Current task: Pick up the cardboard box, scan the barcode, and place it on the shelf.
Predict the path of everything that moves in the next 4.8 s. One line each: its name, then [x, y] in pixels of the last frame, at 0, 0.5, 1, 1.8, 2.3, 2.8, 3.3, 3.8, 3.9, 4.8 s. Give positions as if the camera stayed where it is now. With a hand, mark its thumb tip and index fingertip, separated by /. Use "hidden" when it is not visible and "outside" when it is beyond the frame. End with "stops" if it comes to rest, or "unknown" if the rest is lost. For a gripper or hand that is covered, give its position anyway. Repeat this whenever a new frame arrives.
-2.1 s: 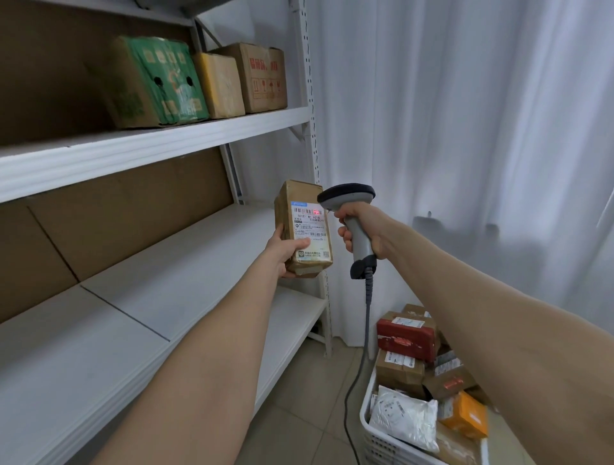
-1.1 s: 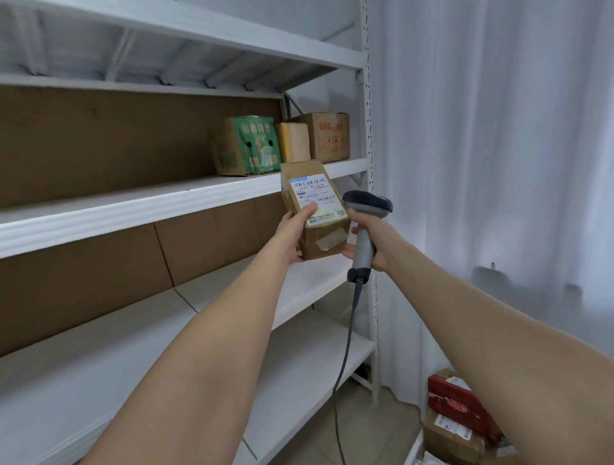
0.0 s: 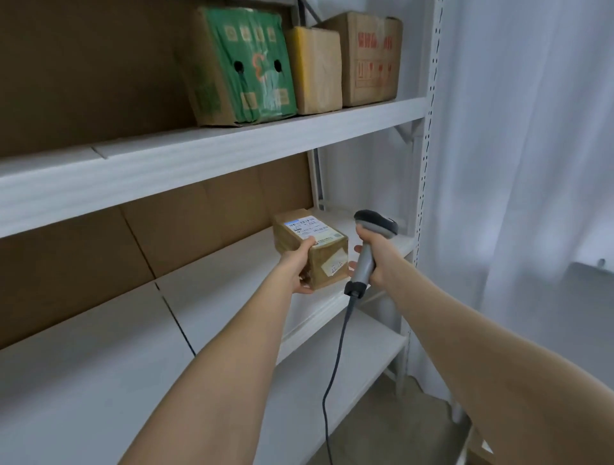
grey corded barcode scanner: [368, 249] [361, 227] [360, 218] [358, 213] [380, 226] [489, 304] outside outside outside [585, 448]
small brown cardboard box: [312, 246] [310, 233] [319, 227] [312, 216] stops
left hand: [316, 236]/[312, 253] [315, 219]/[314, 233] [332, 220]/[314, 203] [320, 220]/[321, 204] [337, 223]/[339, 214] [427, 280]/[431, 272] [587, 400]/[581, 385] [592, 436]/[589, 424] [582, 430]/[578, 418] [498, 396]/[475, 392]
right hand: [352, 227]/[354, 240] [351, 209]/[353, 222] [350, 204]/[351, 216] [349, 199]/[349, 212] [370, 209]/[369, 222] [477, 282]/[475, 294] outside outside outside [564, 431]/[567, 438]

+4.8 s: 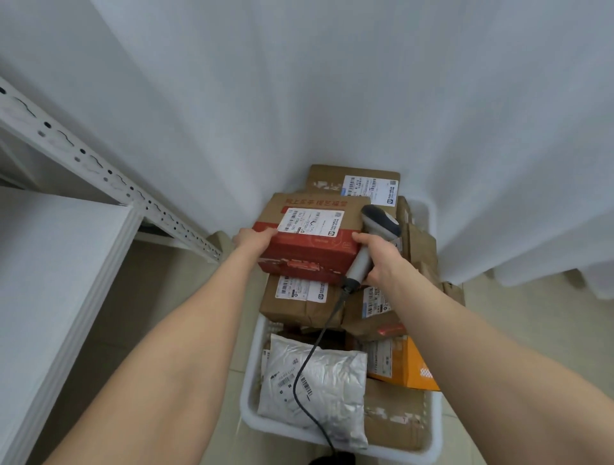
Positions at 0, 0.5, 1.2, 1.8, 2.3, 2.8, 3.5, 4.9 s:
grey corded barcode scanner: [369, 245] [394, 251] hidden hidden hidden hidden hidden hidden
red and brown cardboard box: [312, 235] [303, 228] [255, 131] [14, 65] outside outside outside outside
left hand: [275, 227]/[253, 234] [227, 185]/[217, 198] unknown
right hand: [347, 237]/[352, 242] [361, 228]/[368, 239] unknown

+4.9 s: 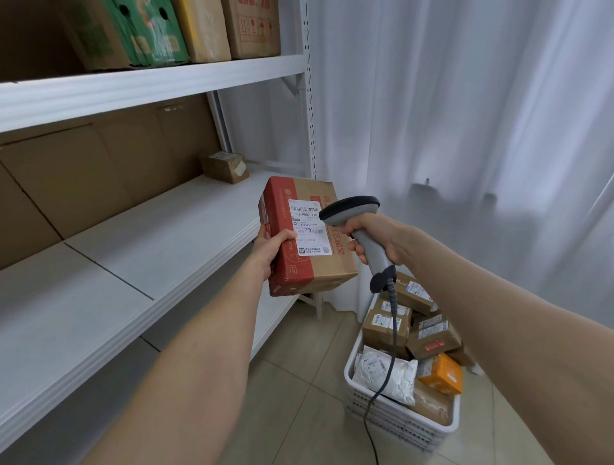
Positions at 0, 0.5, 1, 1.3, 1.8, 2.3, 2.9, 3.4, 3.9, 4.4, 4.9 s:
grey corded barcode scanner: [366, 236] [329, 229] [307, 207] [318, 197] [305, 175] [206, 50] outside outside [103, 5] [125, 25] [178, 45]
red and brown cardboard box: [305, 235] [280, 230] [263, 214] [253, 192] [247, 124] [113, 3] outside [53, 48] [56, 46] [72, 45] [44, 39]
left hand: [296, 233]/[281, 224] [264, 224]/[251, 219] [246, 204]/[234, 204] [238, 182]/[225, 180] [221, 119]/[197, 106] outside outside outside outside [7, 22]/outside [95, 20]/outside
right hand: [341, 234]/[340, 239] [307, 227]/[307, 230] [285, 204]/[286, 208] [300, 191]/[309, 192] [286, 161]/[292, 163] [168, 17]/[188, 20] outside outside outside outside/[114, 15] [140, 9]/[165, 34]

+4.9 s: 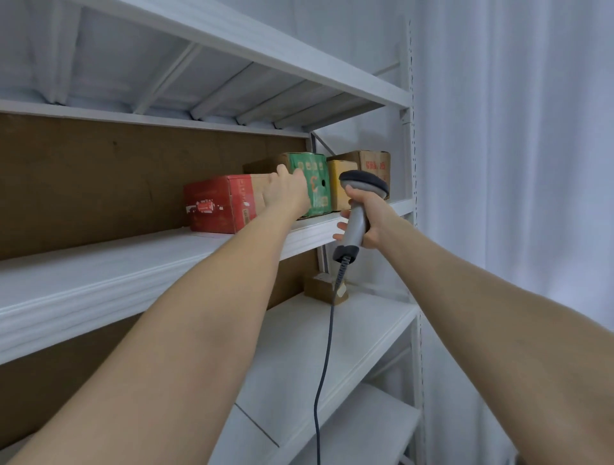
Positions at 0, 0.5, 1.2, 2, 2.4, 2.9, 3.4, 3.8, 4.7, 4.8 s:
grey corded barcode scanner: [358, 212] [528, 306] outside outside outside outside outside outside outside outside
left hand: [301, 198]/[295, 178] [451, 278]/[444, 258] outside outside outside outside outside outside/[612, 401] [611, 357]/[590, 376] [599, 351]/[585, 372]
right hand: [341, 192]/[346, 204] [506, 279]/[505, 291] outside outside outside outside outside outside outside outside

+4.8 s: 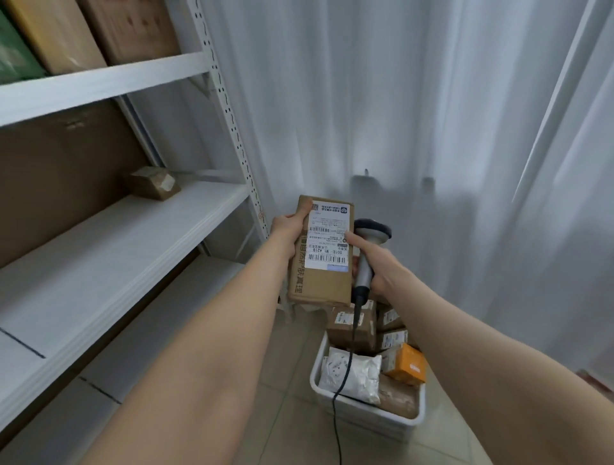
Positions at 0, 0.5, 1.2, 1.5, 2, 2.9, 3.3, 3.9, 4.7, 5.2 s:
grey corded barcode scanner: [366, 257] [320, 266] [230, 265] [221, 265] [203, 260] [194, 235] [209, 204] [187, 183] [179, 178] [183, 178]
long brown cardboard box with red mark: [322, 250] [268, 263] [199, 268] [189, 267] [176, 263] [117, 248] [156, 191] [138, 208] [149, 201] [133, 189]
left hand: [316, 200]/[312, 219] [264, 276]/[258, 251] [206, 273]/[199, 256] [197, 271]/[190, 254] [184, 267]/[178, 253] [115, 237]/[124, 242] [137, 192]/[149, 214] [126, 196]/[128, 209] [168, 197]/[146, 193] [144, 190]/[140, 184]
right hand: [340, 237]/[345, 243] [298, 247]/[307, 254] [211, 260]/[210, 265] [201, 262]/[200, 266] [181, 256]/[181, 261] [161, 219]/[178, 228] [183, 185]/[198, 199] [169, 170]/[177, 182] [164, 168]/[169, 177] [169, 168]/[174, 177]

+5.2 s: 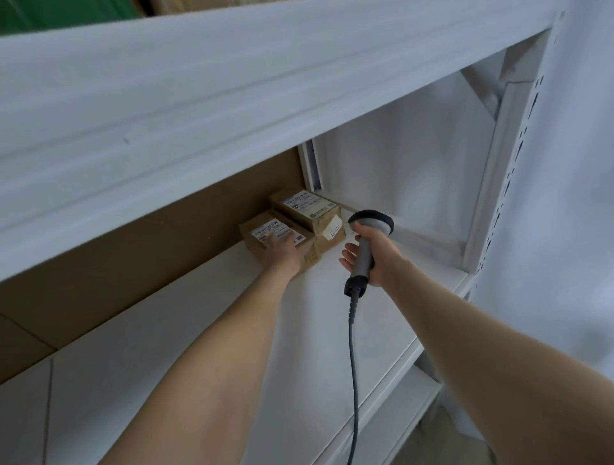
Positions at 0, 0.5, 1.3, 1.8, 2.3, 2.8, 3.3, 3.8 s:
grey corded barcode scanner: [366, 248] [368, 249] [450, 291] outside outside outside outside outside
left hand: [294, 249]/[290, 232] [313, 254]/[327, 233] [371, 262]/[377, 244] outside outside outside outside outside
right hand: [347, 228]/[348, 240] [349, 227]/[351, 241] [429, 268]/[427, 274] outside outside outside outside outside

